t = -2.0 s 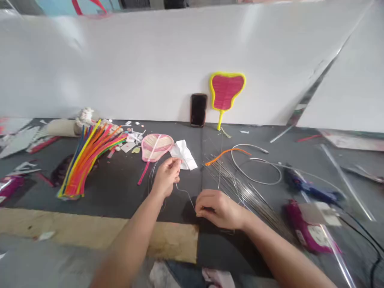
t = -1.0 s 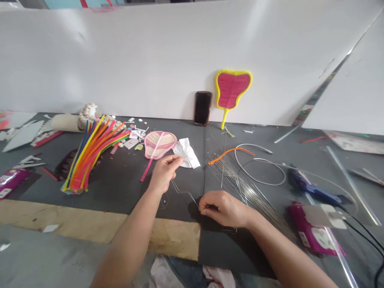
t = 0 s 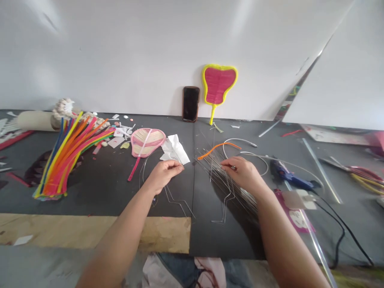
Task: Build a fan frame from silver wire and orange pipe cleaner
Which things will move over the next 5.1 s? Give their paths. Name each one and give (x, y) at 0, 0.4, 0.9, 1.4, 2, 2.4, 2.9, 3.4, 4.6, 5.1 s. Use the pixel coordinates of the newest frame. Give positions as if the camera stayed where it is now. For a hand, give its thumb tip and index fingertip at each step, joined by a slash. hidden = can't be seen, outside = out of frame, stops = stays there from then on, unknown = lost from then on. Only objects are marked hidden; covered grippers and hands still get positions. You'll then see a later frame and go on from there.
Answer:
bent silver wire frame half: (168, 193) (170, 193) (171, 194) (175, 196) (178, 196) (179, 197) (180, 197) (178, 201) (172, 204) (171, 205)
bent silver wire frame half: (228, 196) (226, 193) (225, 193) (223, 203) (219, 204) (220, 204) (219, 205) (221, 210) stops
left hand: (185, 167)/(184, 170) (188, 169)/(186, 172) (190, 170)/(188, 172) (194, 172)/(192, 175) (194, 171)/(193, 173) (195, 173)/(195, 174) (196, 173)/(195, 175) (196, 175)/(196, 178) (195, 181)/(197, 183) (194, 180)/(197, 183)
right hand: (225, 166)/(221, 166) (218, 166)/(216, 169) (221, 166)/(214, 166) (210, 173)/(202, 174) (205, 174)/(199, 174) (204, 175)/(198, 176) (202, 176)/(197, 177) (202, 178)/(198, 181) stops

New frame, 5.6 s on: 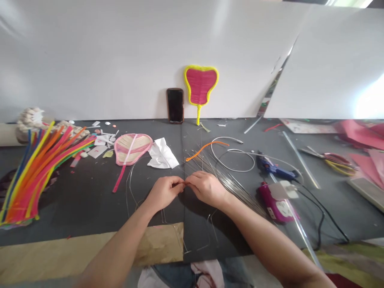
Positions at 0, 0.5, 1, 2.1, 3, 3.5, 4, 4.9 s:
bent silver wire frame half: (163, 213) (152, 202) (156, 198) hidden hidden hidden (146, 219) (151, 216)
bent silver wire frame half: (213, 214) (198, 189) (199, 196) hidden hidden hidden (156, 215) (181, 181)
red and yellow handled scissors: (330, 159) (330, 159) (330, 159) (330, 159) (340, 157) (338, 129) (347, 91) (212, 208)
left hand: (185, 184)/(186, 190) (169, 171)/(169, 174) (164, 168)/(165, 171) unknown
right hand: (190, 183)/(186, 186) (201, 165)/(192, 170) (191, 177)/(189, 182) (264, 205)/(249, 193) (312, 149)/(306, 154) (349, 124)/(345, 120) (375, 62)/(380, 46) (192, 161)/(187, 158)

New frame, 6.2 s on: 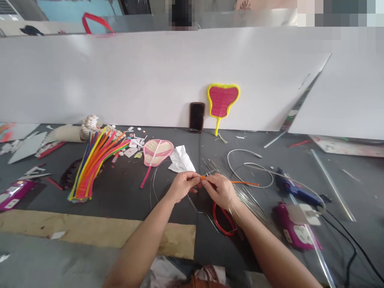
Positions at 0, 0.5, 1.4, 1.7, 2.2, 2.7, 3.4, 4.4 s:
bent silver wire frame half: (191, 202) (192, 205) (192, 205) (192, 205) (193, 204) (193, 205) (192, 206) (187, 213)
bent silver wire frame half: (227, 203) (231, 211) (232, 202) (235, 202) (233, 203) (235, 208) (236, 208) (234, 206)

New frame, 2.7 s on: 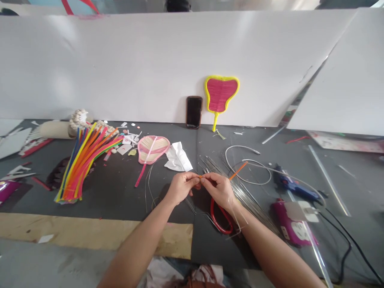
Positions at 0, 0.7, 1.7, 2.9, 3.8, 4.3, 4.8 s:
bent silver wire frame half: (190, 204) (189, 205) (183, 214) (175, 215) (177, 209) stops
bent silver wire frame half: (233, 206) (234, 207) (232, 205) (224, 207) (218, 207) stops
orange pipe cleaner: (229, 178) (230, 179) (231, 177) (227, 163) (218, 161) (219, 161) (218, 167)
left hand: (201, 178)/(203, 179) (202, 180)/(200, 181) (200, 181)/(197, 186) (197, 189)/(195, 193) (192, 182)/(192, 185) (194, 184)/(192, 185) (194, 180)/(191, 183)
right hand: (203, 179)/(200, 181) (203, 180)/(201, 183) (203, 180)/(200, 182) (210, 169)/(207, 172) (204, 176)/(202, 178) (205, 173)/(199, 167) (194, 180)/(197, 183)

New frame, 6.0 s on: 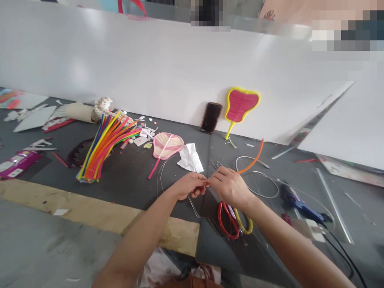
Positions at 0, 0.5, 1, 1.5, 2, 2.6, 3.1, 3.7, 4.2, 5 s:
bent silver wire frame half: (193, 206) (194, 206) (191, 203) (188, 203) (188, 194) (186, 190) (200, 160) (207, 159) (200, 160) (195, 166)
bent silver wire frame half: (227, 211) (227, 208) (227, 209) (226, 208) (226, 199) (228, 189) (241, 175) (242, 172) (230, 166) (231, 167)
orange pipe cleaner: (240, 173) (242, 173) (241, 170) (241, 170) (245, 172) (233, 156) (265, 157) (259, 159) (232, 147) (236, 144)
left hand: (210, 181)/(207, 187) (206, 177)/(209, 177) (207, 179)/(206, 185) (203, 176)/(204, 181) (203, 169)/(202, 172) (196, 163)/(194, 165) (205, 167)/(204, 161) (222, 184)/(218, 188) (219, 184)/(217, 182) (219, 186)/(221, 188)
right hand: (212, 182)/(212, 185) (213, 175)/(211, 178) (211, 177)/(211, 181) (209, 177)/(210, 181) (218, 166)/(212, 166) (234, 171)/(227, 171) (242, 167)/(237, 167) (241, 170)/(238, 168) (227, 175)/(218, 175) (220, 179)/(220, 182)

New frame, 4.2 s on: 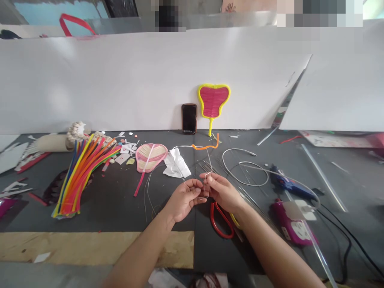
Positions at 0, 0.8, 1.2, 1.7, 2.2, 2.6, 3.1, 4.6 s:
bent silver wire frame half: (179, 168) (178, 174) (179, 173) (180, 175) (188, 184) (176, 205) (176, 207) (185, 168)
bent silver wire frame half: (211, 166) (214, 167) (214, 166) (217, 169) (228, 188) (215, 198) (215, 199) (222, 174)
orange pipe cleaner: (209, 147) (213, 143) (221, 143) (227, 148) (227, 161) (218, 165) (220, 166) (230, 156)
left hand: (202, 188)/(201, 187) (204, 189)/(208, 190) (206, 191)/(207, 195) (207, 197)/(205, 199) (193, 200)/(199, 178) (185, 176)/(188, 176) (188, 179)/(190, 185) (208, 201)/(203, 192)
right hand: (208, 177)/(201, 178) (204, 182)/(206, 185) (202, 183)/(205, 186) (211, 175)/(205, 177) (227, 165)/(226, 169) (210, 176)/(209, 177) (210, 177)/(212, 181) (225, 166)/(220, 164)

